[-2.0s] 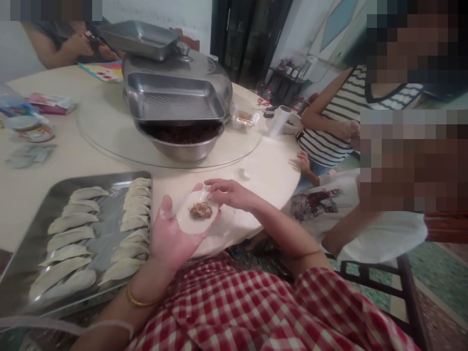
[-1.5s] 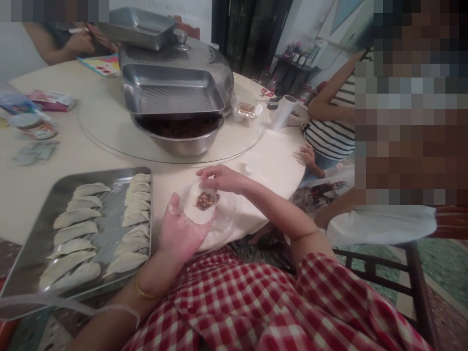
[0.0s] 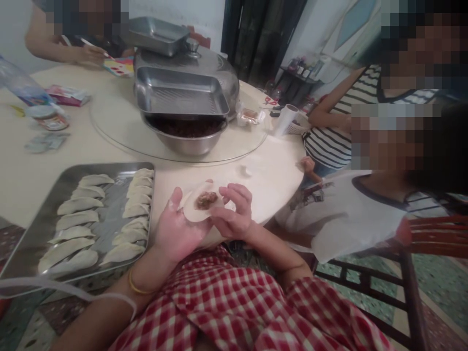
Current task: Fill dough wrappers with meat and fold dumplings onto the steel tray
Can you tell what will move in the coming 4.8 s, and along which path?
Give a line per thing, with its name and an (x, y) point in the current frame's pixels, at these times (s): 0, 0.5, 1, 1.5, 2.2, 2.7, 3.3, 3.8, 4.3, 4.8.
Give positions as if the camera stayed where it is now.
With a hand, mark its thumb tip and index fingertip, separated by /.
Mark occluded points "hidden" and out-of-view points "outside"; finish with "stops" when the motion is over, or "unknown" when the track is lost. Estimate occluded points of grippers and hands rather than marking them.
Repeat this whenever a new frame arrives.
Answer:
meat-filled dumpling wrapper: (203, 203) (206, 204) (207, 207) (209, 210) (208, 201) (208, 202) (201, 208) (201, 209) (196, 206) (193, 203)
left hand: (184, 188)/(210, 181) (195, 194)/(212, 187) (210, 198)/(217, 193) (215, 202)/(217, 202) (213, 201)/(211, 181) (216, 205)/(212, 186) (196, 202)/(196, 202) (195, 207)/(194, 206) (194, 204)/(196, 207) (189, 201)/(189, 201)
right hand: (206, 217)/(205, 215) (219, 202)/(214, 199) (215, 211)/(210, 208) (216, 211)/(211, 208) (214, 197)/(211, 189) (216, 201)/(211, 200) (206, 202)/(204, 195) (201, 212)/(202, 201) (198, 204)/(198, 204) (199, 196)/(199, 197)

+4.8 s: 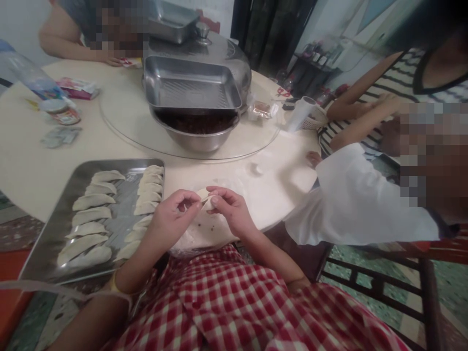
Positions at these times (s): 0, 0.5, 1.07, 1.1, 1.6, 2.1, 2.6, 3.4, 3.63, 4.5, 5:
meat-filled dumpling wrapper: (204, 204) (201, 206) (200, 208) (200, 208) (197, 211) (195, 214) (195, 215) (195, 214) (195, 214) (194, 215) (191, 217)
left hand: (200, 202)/(199, 202) (199, 202)/(198, 204) (195, 205)/(197, 208) (194, 205)/(197, 208) (195, 209)/(195, 209) (190, 215)/(190, 217) (186, 213)/(187, 219) (187, 221)/(194, 217) (187, 218)/(193, 214) (190, 222)/(193, 223) (181, 217)/(183, 219)
right hand: (210, 198)/(210, 197) (203, 203)/(200, 202) (201, 207)/(202, 207) (201, 206)/(202, 207) (198, 211)/(197, 201) (202, 207)/(201, 206) (202, 210)/(202, 211) (200, 209)/(199, 210) (199, 211)/(198, 210) (199, 209)/(197, 208) (197, 213)/(194, 210)

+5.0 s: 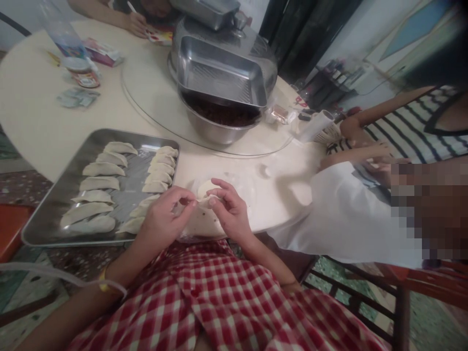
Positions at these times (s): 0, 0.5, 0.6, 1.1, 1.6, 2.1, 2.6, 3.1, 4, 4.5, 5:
meat-filled dumpling wrapper: (203, 203) (204, 201) (205, 201) (202, 202) (204, 201) (199, 201) (201, 195) (205, 199) (178, 206) (177, 207) (165, 203)
left hand: (193, 201)/(194, 204) (196, 203)/(193, 208) (197, 204)/(195, 204) (195, 199)/(198, 202) (199, 200)/(201, 199) (200, 199)/(203, 188) (201, 191)/(196, 190) (207, 195)/(200, 194) (168, 202)/(171, 203) (180, 210)/(179, 205) (172, 201)/(166, 202)
right hand: (211, 200)/(207, 197) (213, 196)/(209, 195) (214, 196)/(209, 195) (206, 201)/(203, 199) (208, 201)/(202, 189) (209, 196)/(202, 180) (216, 195)/(213, 190) (217, 192)/(213, 191) (188, 204)/(190, 205) (190, 198)/(190, 204) (174, 201)/(171, 204)

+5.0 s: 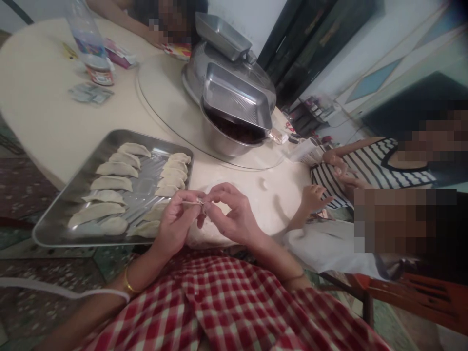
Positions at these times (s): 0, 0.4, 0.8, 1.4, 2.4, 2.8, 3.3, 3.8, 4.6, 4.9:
meat-filled dumpling wrapper: (196, 206) (199, 204) (205, 204) (210, 206) (211, 205) (214, 203) (217, 207) (217, 211) (219, 213) (222, 212)
left hand: (202, 204)/(194, 205) (199, 201)/(199, 195) (203, 197)/(199, 201) (214, 209)/(210, 208) (212, 201)/(211, 196) (213, 202)/(214, 193) (216, 206)/(215, 202) (220, 209)/(214, 199) (222, 211)/(220, 193) (223, 213)/(220, 190)
right hand: (207, 204)/(202, 207) (201, 210)/(198, 205) (218, 205)/(214, 200) (222, 198)/(221, 207) (217, 207)/(217, 201) (224, 205)/(221, 196) (230, 208)/(227, 210) (230, 211)/(222, 206) (222, 210)/(214, 204) (220, 214)/(219, 195)

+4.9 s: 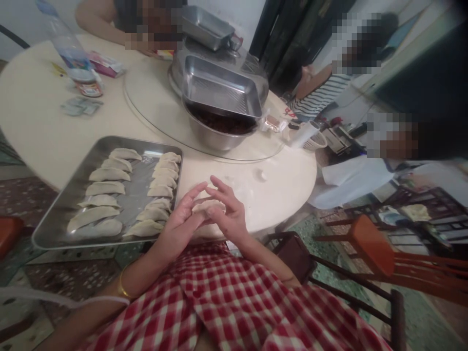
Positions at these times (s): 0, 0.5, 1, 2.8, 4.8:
meat-filled dumpling wrapper: (207, 207) (204, 205) (194, 212) hidden (147, 161)
right hand: (204, 209)/(202, 190) (204, 206)/(202, 189) (193, 213)/(188, 209) (230, 184)/(224, 180) (230, 185)/(225, 181)

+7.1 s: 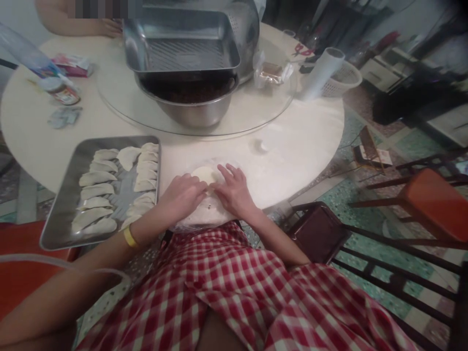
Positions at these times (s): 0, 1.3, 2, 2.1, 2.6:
left hand: (204, 193)/(203, 195) (207, 192)/(203, 196) (205, 185)/(202, 189) (202, 182)/(202, 185) (193, 178)/(191, 182)
right hand: (216, 190)/(211, 187) (218, 197)/(215, 196) (217, 188)/(213, 185) (212, 184)/(208, 180) (202, 173)/(202, 171)

